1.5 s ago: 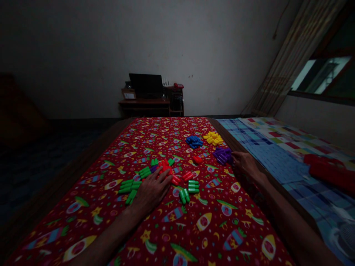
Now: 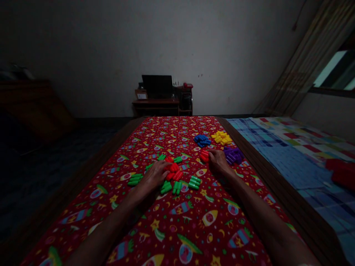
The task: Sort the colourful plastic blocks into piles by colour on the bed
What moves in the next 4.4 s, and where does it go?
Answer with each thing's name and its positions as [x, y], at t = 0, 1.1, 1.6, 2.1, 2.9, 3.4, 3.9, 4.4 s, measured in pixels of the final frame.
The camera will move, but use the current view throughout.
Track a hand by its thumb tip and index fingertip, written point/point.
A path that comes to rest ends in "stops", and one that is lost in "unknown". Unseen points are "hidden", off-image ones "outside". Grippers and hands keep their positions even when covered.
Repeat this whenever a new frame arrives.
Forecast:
left hand: [168, 170]/[171, 166] [186, 167]/[189, 161] [182, 166]/[184, 163] [183, 169]/[183, 161] [184, 160]/[185, 156] [171, 164]/[172, 164] [174, 171]/[177, 168] [197, 152]/[199, 155]
right hand: [210, 153]/[206, 158] [209, 152]/[205, 153] [189, 170]/[182, 161] [209, 152]/[208, 153] [199, 156]/[197, 154] [205, 155]/[203, 155] [186, 173]/[183, 169] [205, 150]/[203, 153]

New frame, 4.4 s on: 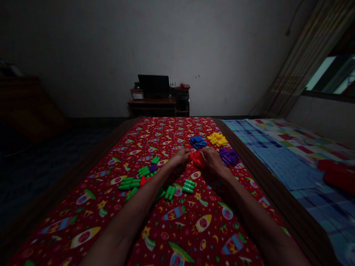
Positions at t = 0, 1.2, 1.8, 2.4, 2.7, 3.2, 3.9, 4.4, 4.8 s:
green plastic blocks: [130, 185] [130, 185] [130, 185] [130, 185] [130, 185] [130, 185] [156, 183] [165, 174] [165, 173]
purple plastic block: [153, 168] [153, 168] [153, 168] [153, 168] [153, 168] [153, 168] [153, 168] [167, 160] [175, 150]
red plastic block: [143, 181] hidden [152, 185] [165, 167] [173, 170] [203, 156] hidden hidden hidden
left hand: [192, 154]/[194, 157] [156, 176]/[160, 176] [158, 177]/[159, 172] [167, 175]/[167, 163] [176, 172]/[178, 172] [159, 162]/[161, 161] [159, 203]/[153, 171] [161, 162]/[161, 153] [156, 160]/[160, 155]
right hand: [200, 153]/[199, 155] [179, 185]/[180, 188] [190, 160]/[186, 156] [186, 163]/[182, 159] [179, 173]/[174, 172] [207, 152]/[206, 153] [173, 200]/[170, 174] [172, 163]/[166, 161] [178, 153]/[176, 153]

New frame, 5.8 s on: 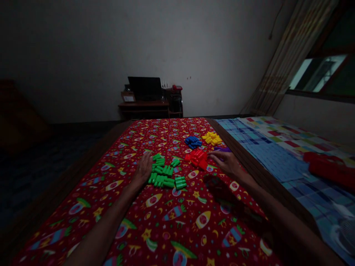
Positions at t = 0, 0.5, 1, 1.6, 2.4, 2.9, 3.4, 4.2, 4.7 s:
green plastic blocks: [162, 174] [168, 179] [170, 178] [157, 181] [157, 181] [157, 181] [157, 181] [166, 183] [153, 184]
green three-prong plastic block: [180, 183] [201, 179] [222, 175] [225, 176] hidden hidden hidden hidden hidden
green plastic block: hidden hidden hidden [185, 175] [208, 174] [222, 176] hidden hidden hidden
left hand: [151, 157]/[153, 152] [167, 169]/[172, 165] [169, 182]/[172, 174] [186, 183]/[187, 180] [189, 175]/[190, 175] [187, 173]/[188, 167] [202, 179]/[198, 178] [169, 175]/[168, 172] [187, 189]/[188, 181]
right hand: [210, 157]/[206, 156] [178, 188]/[173, 173] [217, 178]/[215, 169] [195, 192]/[189, 180] [212, 176]/[207, 173] [229, 168]/[225, 170] [210, 185]/[201, 180] [217, 175]/[208, 173] [211, 185]/[206, 184]

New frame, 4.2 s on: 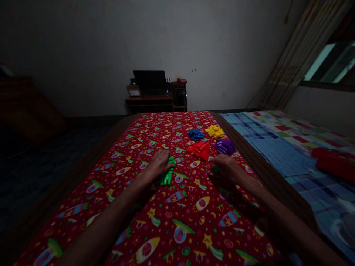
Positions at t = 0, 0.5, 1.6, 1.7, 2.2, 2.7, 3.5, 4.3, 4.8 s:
green plastic blocks: [169, 170] [156, 169] [156, 169] [156, 169] [156, 169] [156, 169] [156, 169] [159, 169] [159, 170]
green plastic block: hidden [181, 176] [186, 176] [193, 174] [223, 162] hidden hidden hidden hidden
left hand: [172, 164]/[171, 162] [188, 176]/[189, 170] [188, 178]/[186, 166] [186, 177]/[187, 169] [178, 175]/[182, 167] [176, 171]/[179, 165] [191, 183]/[196, 165] [161, 175]/[162, 166] [159, 175]/[162, 166]
right hand: [217, 165]/[209, 164] [210, 173]/[206, 173] [193, 183]/[188, 182] [201, 176]/[197, 177] [227, 157]/[226, 161] [212, 177]/[213, 180] [200, 186]/[195, 178] [221, 156]/[216, 157] [217, 157]/[214, 154]

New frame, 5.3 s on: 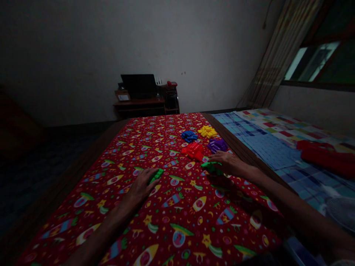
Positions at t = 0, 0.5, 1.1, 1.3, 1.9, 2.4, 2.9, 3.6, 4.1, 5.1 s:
green plastic blocks: [156, 175] [176, 184] [213, 162] [217, 166] stops
left hand: [158, 179]/[159, 170] [180, 188]/[180, 172] [172, 188]/[173, 177] [177, 185]/[178, 173] [197, 174]/[196, 166] [183, 179]/[188, 177] [150, 161]/[153, 159] [119, 166]/[122, 163] stops

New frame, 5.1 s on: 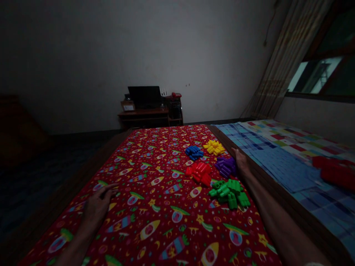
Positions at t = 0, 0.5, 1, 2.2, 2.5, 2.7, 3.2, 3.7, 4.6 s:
blue plastic blocks: [194, 152] [194, 152] hidden [161, 166] [144, 173] [147, 162] stops
yellow plastic blocks: [214, 147] [205, 146] hidden [168, 164] [150, 172] [148, 168] stops
purple plastic blocks: [226, 166] [218, 163] hidden [184, 165] [170, 166] [176, 172] [173, 170] [166, 175] [163, 169]
red plastic blocks: [200, 172] [200, 172] hidden [175, 184] [134, 210] [107, 227] [139, 205] [148, 194] [147, 171]
green plastic blocks: [230, 193] [226, 191] hidden [193, 175] [177, 178] [165, 185] [156, 189] [156, 200] [147, 206]
left hand: [114, 189]/[117, 187] [116, 188]/[120, 188] [118, 190]/[121, 189] [207, 190]/[208, 188] [183, 186]/[185, 181] [166, 183]/[168, 176] [135, 191]/[141, 180] [141, 194]/[148, 182] [162, 183]/[164, 173]
right hand: [236, 149]/[230, 149] [208, 133]/[203, 139] unknown

